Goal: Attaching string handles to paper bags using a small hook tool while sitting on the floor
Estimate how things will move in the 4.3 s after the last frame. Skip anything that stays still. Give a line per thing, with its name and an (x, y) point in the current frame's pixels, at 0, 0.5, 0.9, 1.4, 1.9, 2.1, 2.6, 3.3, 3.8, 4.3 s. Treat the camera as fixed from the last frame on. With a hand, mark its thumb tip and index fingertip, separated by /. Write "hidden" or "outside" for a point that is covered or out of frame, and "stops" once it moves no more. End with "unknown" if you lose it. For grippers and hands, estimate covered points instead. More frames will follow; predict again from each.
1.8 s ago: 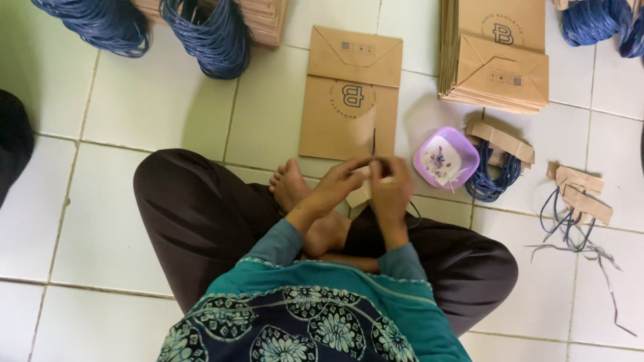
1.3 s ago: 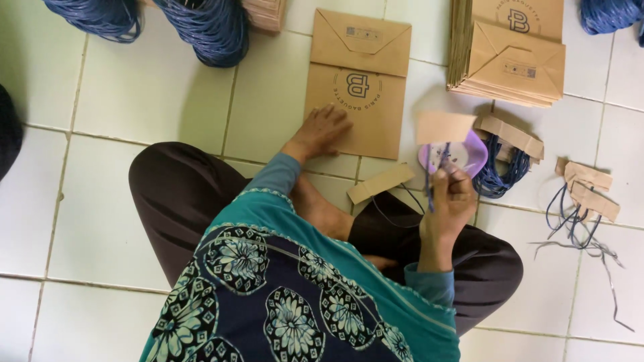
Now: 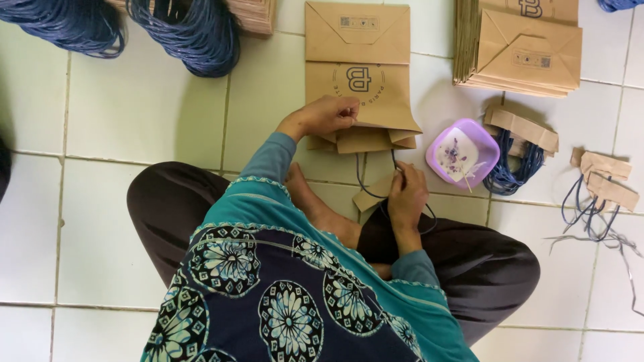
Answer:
brown paper bag with logo: (358, 78) (360, 72) (360, 74) (358, 72) (360, 72) (361, 72) (357, 74) (360, 75) (355, 72) (337, 72)
blue string handle with paper strip: (369, 157) (360, 163) (364, 163) (362, 164) (362, 165) (363, 165) (362, 167) (362, 164) (347, 169) (336, 180)
left hand: (352, 124)/(353, 121) (360, 134)/(359, 131) (360, 134)/(359, 132) (359, 140)/(358, 138) (359, 142)/(357, 139) (359, 142)/(356, 139) (358, 141)/(356, 139) (363, 141)/(360, 137) (356, 148)/(356, 140) (335, 146)/(330, 121)
right hand: (399, 173)/(397, 162) (379, 168)/(378, 157) (384, 167)/(384, 156) (383, 167)/(382, 157) (384, 167)/(382, 156) (384, 167)/(382, 157) (376, 165)/(377, 155) (347, 173)/(347, 159) (359, 156)/(355, 148) (330, 137)/(339, 111)

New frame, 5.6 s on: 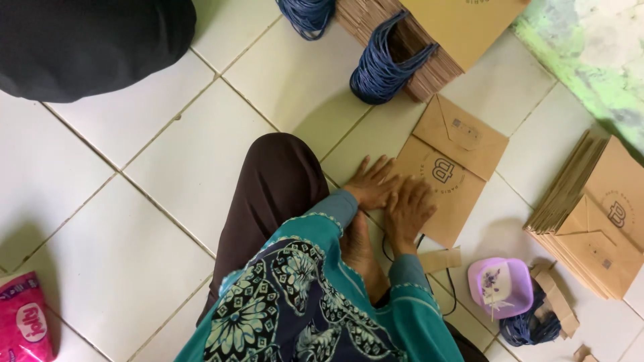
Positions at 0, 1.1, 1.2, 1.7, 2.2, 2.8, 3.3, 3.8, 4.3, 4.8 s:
blue string handle with paper strip: (440, 269) (440, 269) (440, 269) (440, 269) (422, 271) (426, 267) (425, 256) (415, 257) (438, 266) (357, 209)
left hand: (385, 203)/(400, 177) (391, 201)/(403, 172) (403, 202)/(412, 176) (411, 212)/(426, 192) (406, 255)/(414, 243) (401, 259)/(406, 256) (399, 249)/(408, 246) (401, 238)/(406, 237) (386, 278)/(399, 250) (373, 204)/(386, 206)
right hand: (394, 191)/(412, 176) (396, 193)/(410, 176) (419, 197)/(434, 185) (424, 208)/(434, 196) (415, 280)/(423, 274) (431, 270)/(446, 265) (428, 269)/(432, 263) (447, 258)/(453, 243) (456, 267)/(458, 254) (506, 322)/(525, 321)

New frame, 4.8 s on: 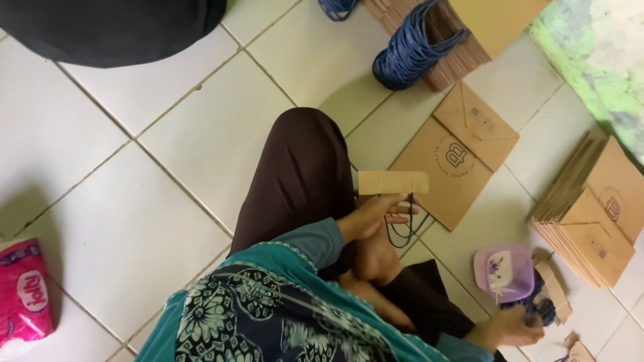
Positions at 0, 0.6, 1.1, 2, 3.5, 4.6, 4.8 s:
blue string handle with paper strip: (396, 195) (366, 127) (351, 99) (362, 103) (375, 113) stops
purple glue bowl: (503, 273) (507, 261) (386, 145) stops
small wooden glue applicator stick: (500, 293) (500, 293) (391, 167) (383, 150) (420, 111) (404, 116) (423, 119)
left hand: (404, 193)/(415, 197) (368, 119)/(387, 124) (361, 107)/(370, 87) (377, 97)/(379, 96) (377, 124)/(396, 115) (377, 130)/(393, 124) (382, 128)/(401, 123)
right hand: (516, 313)/(534, 313) (502, 295)/(500, 287) (411, 164)/(409, 165) (384, 156)/(386, 157) (424, 128)/(426, 126) (407, 134)/(409, 132) (427, 137)/(427, 135)

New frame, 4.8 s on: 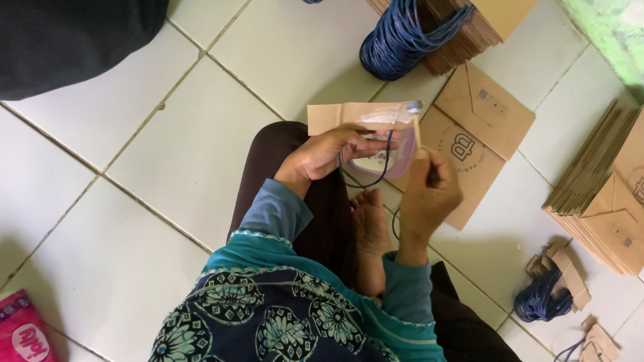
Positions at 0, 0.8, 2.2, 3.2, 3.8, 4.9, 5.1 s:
blue string handle with paper strip: (363, 128) (365, 130) (371, 134) (371, 135) (370, 136) (372, 141) (372, 142)
small wooden glue applicator stick: (417, 127) (383, 144) (373, 145) (375, 143) (381, 143) (365, 153) (392, 156)
left hand: (369, 143)/(392, 130) (368, 141)/(389, 132) (373, 156)/(391, 127) (371, 150)/(384, 137) (373, 150)/(389, 140) (375, 163)/(388, 152) (375, 164)/(393, 144)
right hand: (422, 153)/(423, 149) (389, 168)/(392, 166) (380, 167)/(383, 163) (382, 163)/(384, 160) (397, 164)/(397, 161) (385, 167)/(384, 163) (414, 173)/(411, 170)

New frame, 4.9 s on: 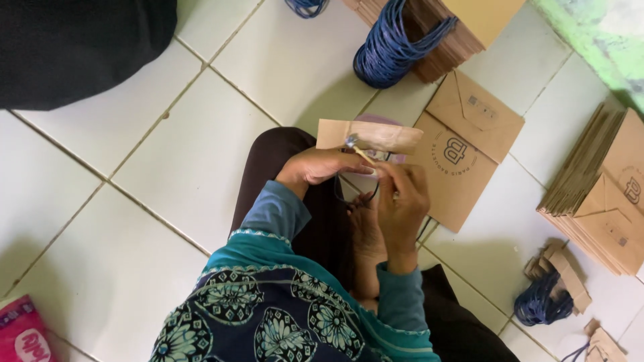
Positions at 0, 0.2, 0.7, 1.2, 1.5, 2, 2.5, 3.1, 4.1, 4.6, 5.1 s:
blue string handle with paper strip: (368, 144) (368, 145) (371, 145) (372, 145) (372, 143) (371, 143) (372, 144) (372, 142) (362, 132) (343, 118) (365, 143)
purple glue bowl: (375, 149) (375, 149) (375, 149) (375, 149) (375, 149) (375, 149) (375, 149) (375, 149) (375, 149) (371, 150) (498, 258)
small wooden glue applicator stick: (360, 153) (387, 157) (357, 150) (364, 146) (338, 141) (340, 147) (343, 151) (345, 152) (389, 145) (385, 170) (517, 287)
left hand: (372, 165)/(384, 155) (371, 165)/(388, 147) (368, 166)/(383, 160) (372, 159)/(386, 156) (369, 163)/(376, 156) (378, 163)/(395, 159) (384, 164)/(380, 166) (370, 164)/(379, 157) (369, 137)/(371, 131) (356, 130)/(364, 115) (378, 151)/(389, 149)
right hand: (380, 166)/(379, 162) (408, 172)/(406, 169) (376, 163)/(376, 159) (387, 160)/(383, 154) (355, 153)/(352, 148) (361, 158)/(359, 153) (362, 162)/(361, 155) (365, 163)/(367, 159) (404, 165)/(405, 162) (398, 164)/(401, 160) (516, 275)/(524, 269)

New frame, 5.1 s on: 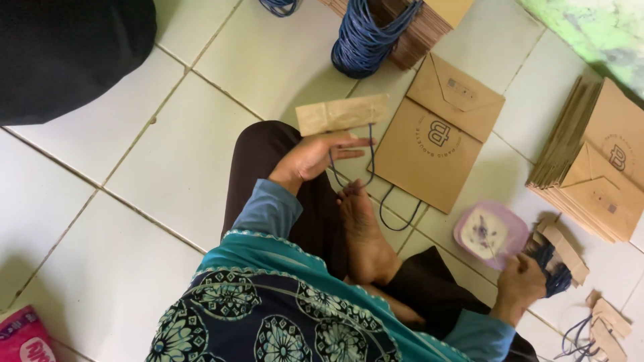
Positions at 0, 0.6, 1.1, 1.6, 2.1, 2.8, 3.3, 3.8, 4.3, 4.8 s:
brown paper bag with logo: (439, 134) (439, 134) (445, 129) stops
blue string handle with paper strip: (345, 128) (448, 168) (475, 199) (423, 199) (421, 203) (423, 206) (415, 206) (420, 205) (433, 167) (434, 164)
purple glue bowl: (490, 234) (504, 243) stops
left hand: (357, 134)/(369, 132) (409, 211)/(413, 190) (408, 178)/(408, 172) (415, 165)/(414, 166) (414, 173)/(411, 173) (415, 175)/(411, 174) (406, 175)/(413, 174) (402, 174)/(409, 174) (402, 156)/(410, 156) (404, 153)/(410, 155)
right hand: (510, 251)/(518, 244) (449, 196)/(451, 194) (468, 232)/(469, 233) (424, 228)/(425, 229) (431, 215)/(431, 215) (433, 220)/(433, 221) (429, 214)/(431, 214) (438, 212)/(435, 216) (446, 180)/(448, 179) (449, 179)/(449, 177)

